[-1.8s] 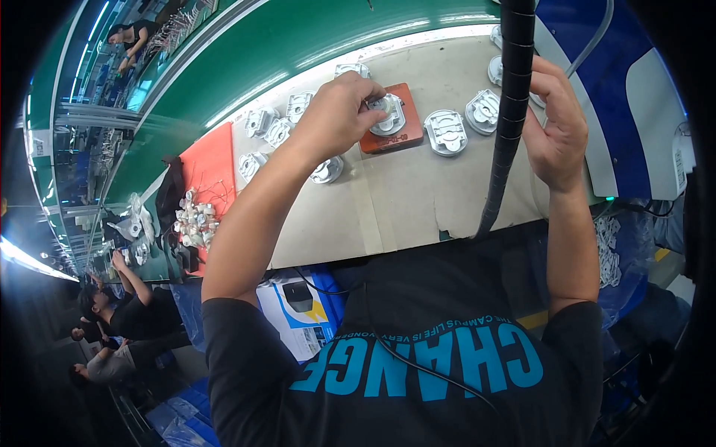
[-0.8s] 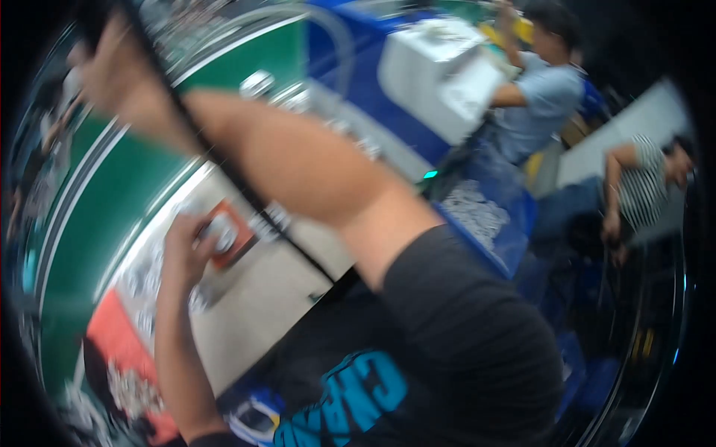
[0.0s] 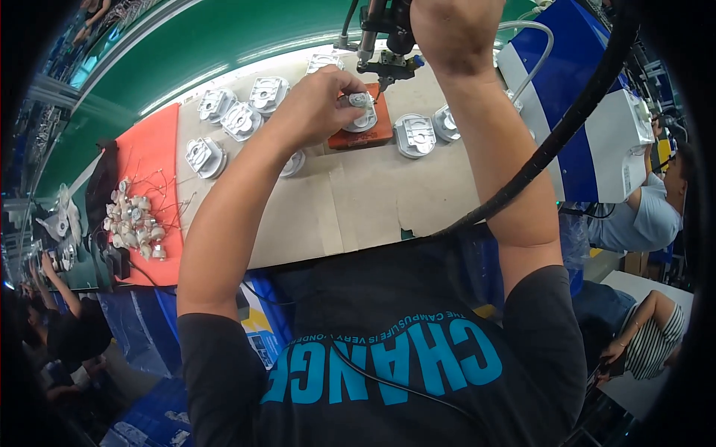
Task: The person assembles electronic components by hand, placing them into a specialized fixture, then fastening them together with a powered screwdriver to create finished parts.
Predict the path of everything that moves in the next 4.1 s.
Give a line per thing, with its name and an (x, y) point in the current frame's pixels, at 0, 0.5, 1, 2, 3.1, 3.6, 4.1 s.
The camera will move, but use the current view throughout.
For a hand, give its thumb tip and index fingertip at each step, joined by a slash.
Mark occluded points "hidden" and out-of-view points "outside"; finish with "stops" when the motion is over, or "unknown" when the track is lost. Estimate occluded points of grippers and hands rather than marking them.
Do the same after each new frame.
black powered screwdriver: (397, 25) (338, 9) (334, 5) (278, 16) outside hidden hidden
white plastic housing: (359, 114) (335, 109) (333, 110) (333, 111) (330, 115) (124, 172) (226, 283)
small wired motor: (358, 102) (333, 96) (332, 97) (334, 99) (325, 103) (114, 186) (222, 290)
left hand: (359, 112)/(360, 93) (334, 106)/(336, 85) (330, 108)/(334, 86) (319, 127)/(317, 95) (329, 114)/(332, 90) (115, 195)/(105, 181) (218, 284)/(221, 293)

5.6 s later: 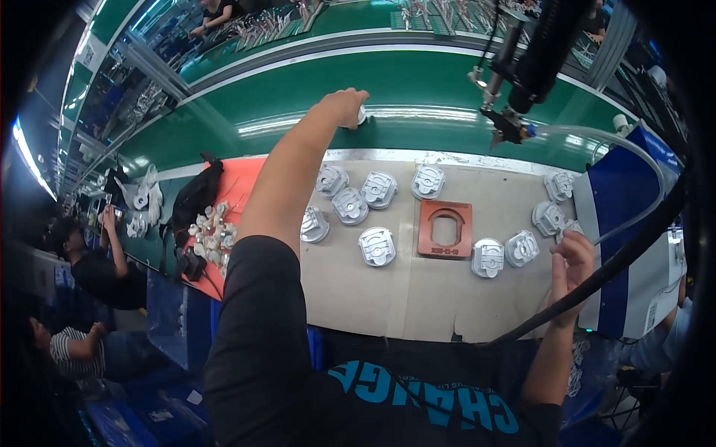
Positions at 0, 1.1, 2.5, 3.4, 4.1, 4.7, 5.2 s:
white plastic housing: (360, 114) (435, 204) (447, 230) stops
small wired motor: hidden hidden hidden (249, 272) (239, 279) (274, 212) (439, 213)
left hand: (354, 126)/(364, 96) (417, 214)/(421, 186) (303, 160)/(283, 166) (260, 271)/(246, 265) (242, 278)/(233, 273) (269, 219)/(269, 196) (436, 223)/(445, 205)
right hand: (557, 256)/(565, 240) (529, 268)/(547, 257) (572, 266)/(580, 248) (575, 237)/(576, 220) (564, 243)/(565, 228) (532, 246)/(538, 233) (547, 254)/(553, 244)

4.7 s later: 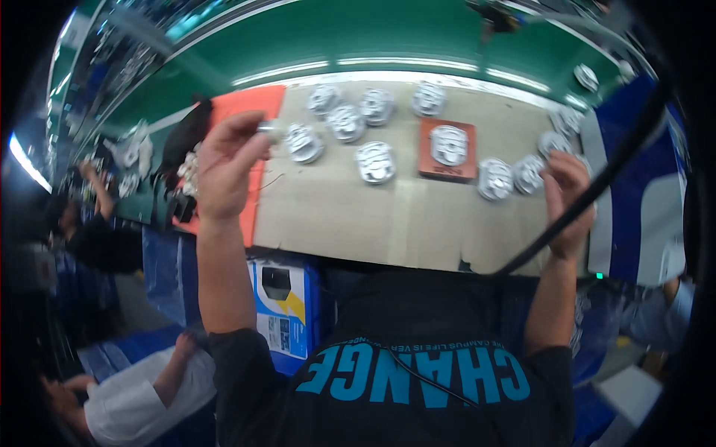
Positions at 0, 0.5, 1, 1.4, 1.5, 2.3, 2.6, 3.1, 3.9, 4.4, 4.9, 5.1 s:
black powered screwdriver: (498, 13) (498, 13) (498, 13) (488, 13) (496, 14) (514, 79) (508, 77) (501, 77) (483, 72) (470, 83) outside hidden
small wired motor: (268, 130) (446, 135) (447, 138) (451, 139) (453, 137) (461, 141) (461, 141) (460, 139) (465, 139) (465, 141) (425, 127) (433, 127)
left hand: (263, 137)/(263, 115) (443, 144)/(453, 127) (442, 144)/(458, 131) (447, 147)/(459, 131) (453, 147)/(464, 132) (454, 147)/(466, 130) (454, 148)/(467, 131) (454, 147)/(464, 129) (453, 162)/(454, 132) (451, 163)/(450, 129) (412, 149)/(435, 116) (419, 139)/(428, 106)
right hand: (545, 177)/(551, 163) (563, 183)/(569, 171) (564, 86)/(581, 62) unknown

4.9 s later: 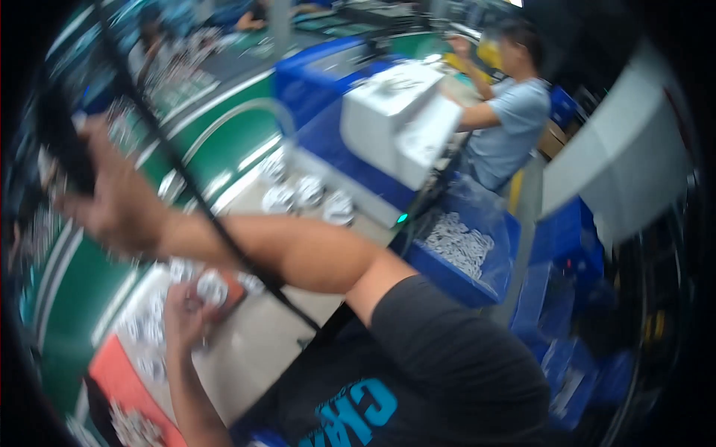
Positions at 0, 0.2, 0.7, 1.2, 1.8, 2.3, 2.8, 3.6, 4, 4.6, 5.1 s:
black powered screwdriver: (67, 145) (63, 138) (70, 123) (88, 127) (168, 157) stops
white plastic housing: (213, 289) (217, 286) (208, 289) (208, 289) (214, 289) (148, 325) outside hidden hidden hidden hidden
white plastic housing: (172, 184) (172, 184) (172, 184) (172, 184) (172, 184) (172, 184) (172, 184) (172, 184) (172, 184) (102, 279) (107, 273)
small wired motor: (205, 288) (209, 282) (202, 284) (201, 284) (204, 285) (131, 339) outside hidden hidden hidden hidden
left hand: (213, 309)/(202, 275) (209, 299)/(193, 274) (191, 292)/(187, 286) (193, 290)/(187, 284) (204, 295)/(197, 282) (122, 352)/(122, 336) outside (251, 423)/(258, 426) (259, 437)/(262, 441) (114, 290)/(98, 263) (121, 279)/(109, 264)
right hand: (68, 211)/(81, 138) (67, 200)/(78, 111) (88, 186)/(105, 100) (140, 187)/(143, 120) (257, 196)/(260, 158) (356, 192)/(346, 168) (286, 372)/(268, 373) (285, 374)/(272, 382) (294, 399)/(283, 402) (303, 398)/(287, 397) (294, 400)/(280, 400)

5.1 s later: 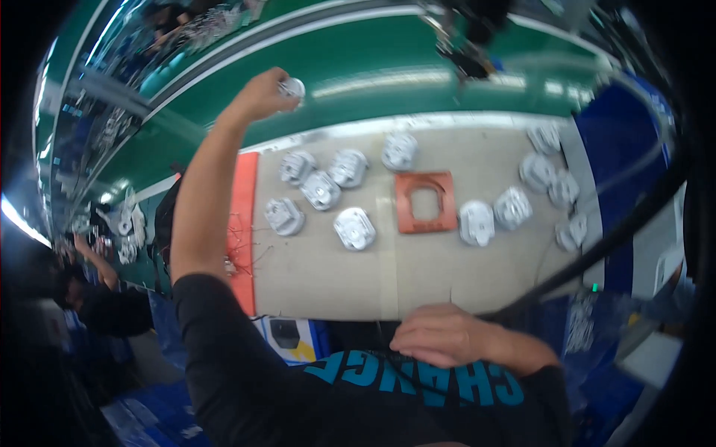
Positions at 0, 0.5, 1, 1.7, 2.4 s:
white plastic housing: (291, 92) (419, 182) (413, 190) (432, 196) (432, 196)
left hand: (295, 103)/(288, 82) (429, 186)/(402, 154) (430, 185)/(389, 152) (198, 212)/(191, 216) (210, 196)/(201, 195)
right hand: (407, 350)/(398, 344) (420, 383)/(414, 382) (437, 380)/(434, 380) (416, 353)/(408, 351) (399, 345)/(390, 341)

